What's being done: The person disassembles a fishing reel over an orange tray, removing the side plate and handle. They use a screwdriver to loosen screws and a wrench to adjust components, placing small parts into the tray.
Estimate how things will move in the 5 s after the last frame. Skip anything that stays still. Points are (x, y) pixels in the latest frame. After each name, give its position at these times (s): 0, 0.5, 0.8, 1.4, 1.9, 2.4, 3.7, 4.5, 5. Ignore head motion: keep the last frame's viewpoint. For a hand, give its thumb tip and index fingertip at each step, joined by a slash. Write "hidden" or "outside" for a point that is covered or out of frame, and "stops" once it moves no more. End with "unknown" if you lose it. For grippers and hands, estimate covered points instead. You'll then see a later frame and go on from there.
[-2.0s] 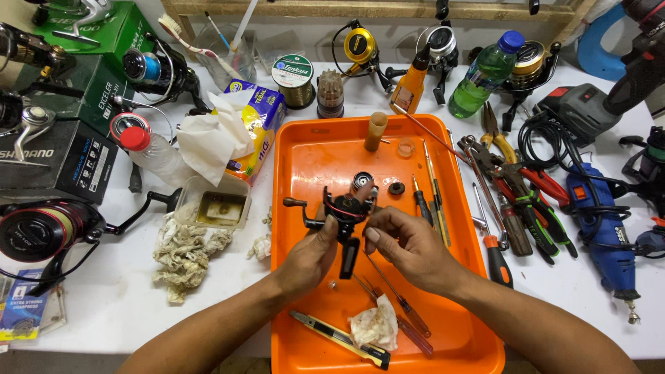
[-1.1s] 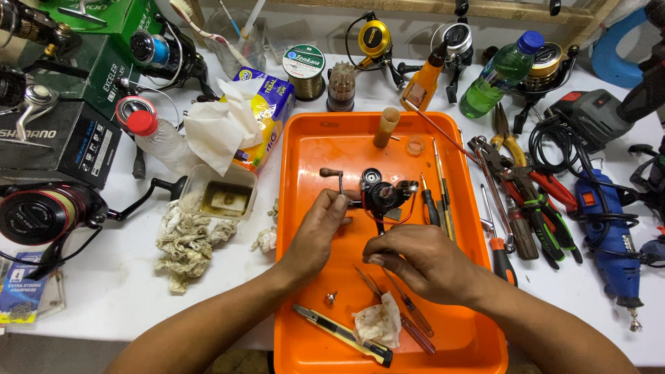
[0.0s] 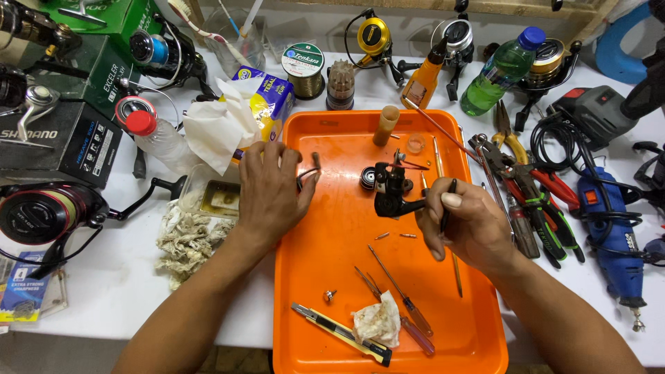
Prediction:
small black spinning reel with red bail: (395, 193) (361, 222) (358, 218) (354, 208) (350, 204) (351, 212) (365, 238) (363, 220) (359, 222)
left hand: (313, 180)/(296, 170) (357, 230)/(375, 221) (359, 237)/(370, 214) (338, 217)/(352, 196) (351, 242)/(347, 185) (323, 199)/(341, 188) (374, 266)/(380, 229) (372, 242)/(374, 214) (377, 244)/(377, 207)
right hand: (451, 203)/(437, 220) (415, 224)/(384, 229) (402, 213)/(386, 207) (404, 214)/(392, 206) (403, 217)/(398, 211) (400, 225)/(392, 218) (398, 223)/(388, 204) (386, 240)/(387, 199) (392, 238)/(388, 226)

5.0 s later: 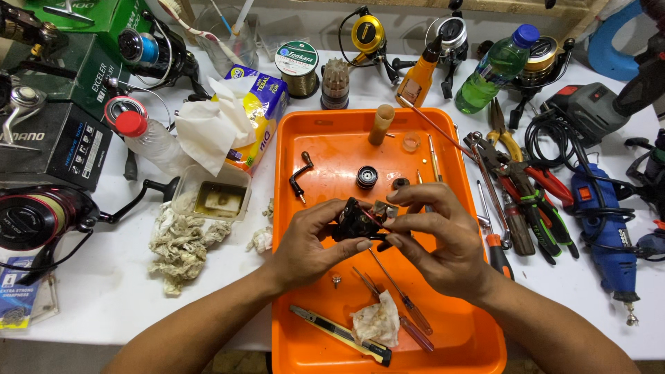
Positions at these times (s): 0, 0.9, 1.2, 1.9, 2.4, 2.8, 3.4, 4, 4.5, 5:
small black spinning reel with red bail: (356, 222) (354, 221) (356, 221) (358, 223) (366, 244) (368, 246) (364, 241) (360, 239) (357, 237) (355, 229)
left hand: (374, 245)/(373, 208) (368, 242)/(367, 208) (371, 241)/(369, 208) (370, 245)/(373, 218) (358, 252)/(373, 221) (356, 254)/(374, 231) (353, 243)/(367, 220) (360, 256)/(371, 236) (362, 254)/(368, 232) (368, 247)/(369, 220)
right hand: (389, 238)/(385, 226) (381, 244)/(378, 241) (395, 225)/(393, 221) (388, 240)/(389, 234) (388, 281)/(372, 188) (385, 282)/(367, 211) (385, 254)/(378, 204) (384, 242)/(382, 239) (385, 241)/(383, 235) (385, 237)/(378, 222)

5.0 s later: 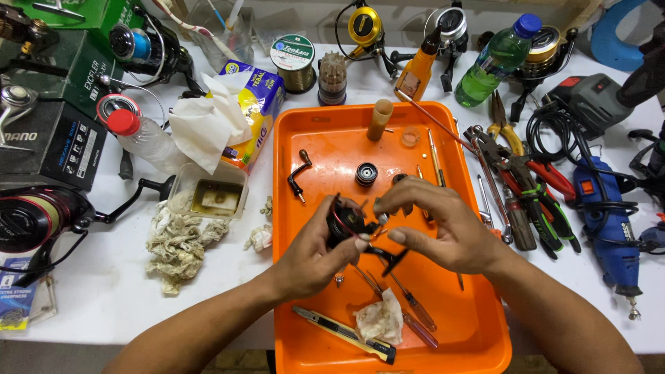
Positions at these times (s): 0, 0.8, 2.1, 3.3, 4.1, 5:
small black spinning reel with red bail: (352, 226) (355, 227) (320, 202) (326, 206) (328, 206) (321, 201)
long screwdriver with amber handle: (403, 290) (403, 290) (434, 259) (401, 247) (410, 243) (403, 237)
left hand: (366, 245)/(367, 218) (365, 243)/(366, 224) (324, 211)/(330, 197) (334, 227)/(337, 210) (342, 230)/(338, 208) (336, 219)/(334, 204)
right hand: (383, 236)/(376, 219) (375, 227)/(374, 220) (429, 268)/(430, 273) (412, 253)/(399, 266) (412, 252)/(389, 236) (419, 244)/(383, 225)

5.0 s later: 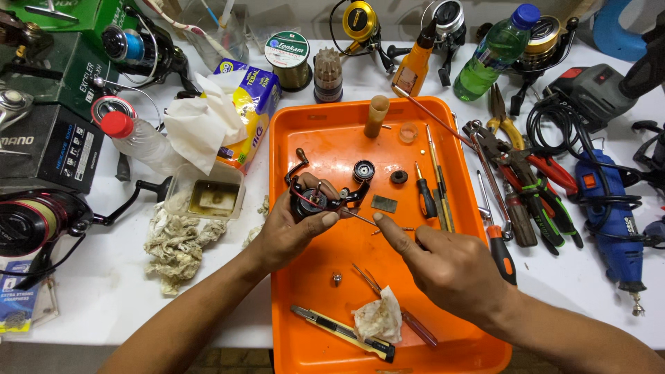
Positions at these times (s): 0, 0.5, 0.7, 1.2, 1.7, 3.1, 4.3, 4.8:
small black spinning reel with red bail: (317, 201) (321, 193) (329, 197) (329, 203) (335, 206) (337, 209) (346, 221) (348, 216)
long screwdriver with amber handle: (400, 236) (409, 225) (417, 215) (376, 221) (376, 216) (377, 227) (390, 174) (404, 195)
left hand: (332, 218)/(330, 203) (329, 215)/(333, 192) (339, 222)/(342, 193) (343, 226)/(345, 197) (348, 228)/(349, 199) (349, 230)/(353, 204) (360, 254)/(363, 222) (360, 241)/(363, 213)
right hand: (417, 242)/(380, 224) (414, 226)/(393, 211) (402, 227)/(390, 190) (372, 231)/(347, 201) (359, 223)/(347, 208) (357, 233)/(345, 226) (376, 199)/(377, 190) (376, 239)/(373, 210)

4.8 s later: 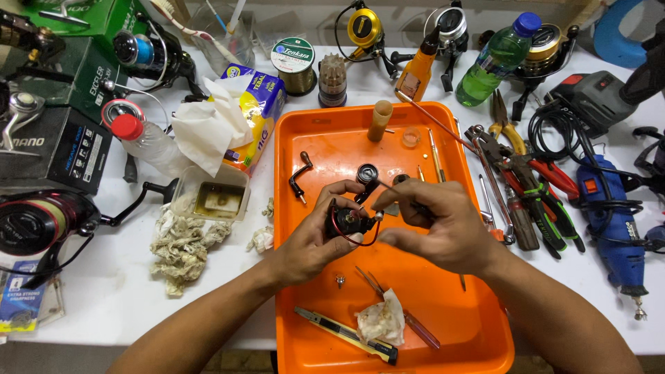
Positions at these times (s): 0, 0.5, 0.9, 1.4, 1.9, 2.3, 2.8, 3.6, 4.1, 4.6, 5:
small black spinning reel with red bail: (350, 218) (349, 220) (350, 220) (349, 217) (346, 220) (348, 222) (332, 210) (340, 238) (341, 238) (341, 235) (341, 208)
long screwdriver with amber handle: (405, 197) (395, 181) (396, 219) (402, 215) (399, 189) (400, 215) (401, 193) (395, 230) (396, 228) (397, 225) (395, 192)
left hand: (362, 243)/(365, 216) (363, 250)/(367, 222) (360, 244)/(366, 215) (360, 243)/(363, 214) (360, 249)/(366, 222) (361, 252)/(366, 222) (339, 236)/(351, 209) (323, 250)/(355, 246) (325, 250)/(354, 246) (325, 248)/(352, 244) (348, 231)/(356, 211)
right hand: (378, 241)/(375, 212) (382, 208)/(377, 204) (360, 247)/(363, 215) (367, 251)/(371, 218) (382, 210)/(378, 213) (366, 239)/(374, 215) (379, 225)/(378, 214) (370, 248)/(364, 237) (366, 246)/(362, 238) (368, 244)/(368, 236) (369, 234)/(378, 203)

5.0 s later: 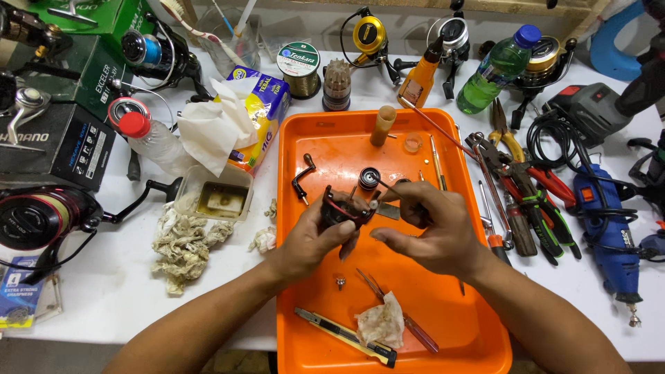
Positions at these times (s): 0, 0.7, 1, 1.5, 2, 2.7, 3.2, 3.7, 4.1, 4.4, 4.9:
small black spinning reel with red bail: (346, 210) (352, 212) (347, 211) (355, 218) (357, 222) (361, 225) (363, 230) (357, 222) (361, 227) (358, 220) (355, 221)
long screwdriver with amber handle: (401, 195) (412, 208) (403, 217) (409, 171) (411, 178) (398, 172) (389, 178) (385, 178) (391, 173) (379, 178) (400, 169)
left hand: (353, 233)/(361, 214) (369, 238)/(366, 208) (366, 234)/(362, 207) (370, 246)/(369, 212) (368, 251)/(370, 219) (360, 220)/(367, 234) (366, 219)/(368, 242) (352, 207)/(360, 233) (364, 220)/(364, 239) (351, 215)/(361, 233) (343, 205)/(357, 233)
right hand: (374, 236)/(384, 205) (381, 217)/(383, 209) (377, 223)/(378, 215) (397, 190)/(384, 194) (385, 200)/(387, 191) (384, 201)/(381, 181) (375, 217)/(379, 178) (385, 191)/(375, 168) (377, 209)/(383, 168) (385, 200)/(373, 171) (406, 185)/(390, 151)

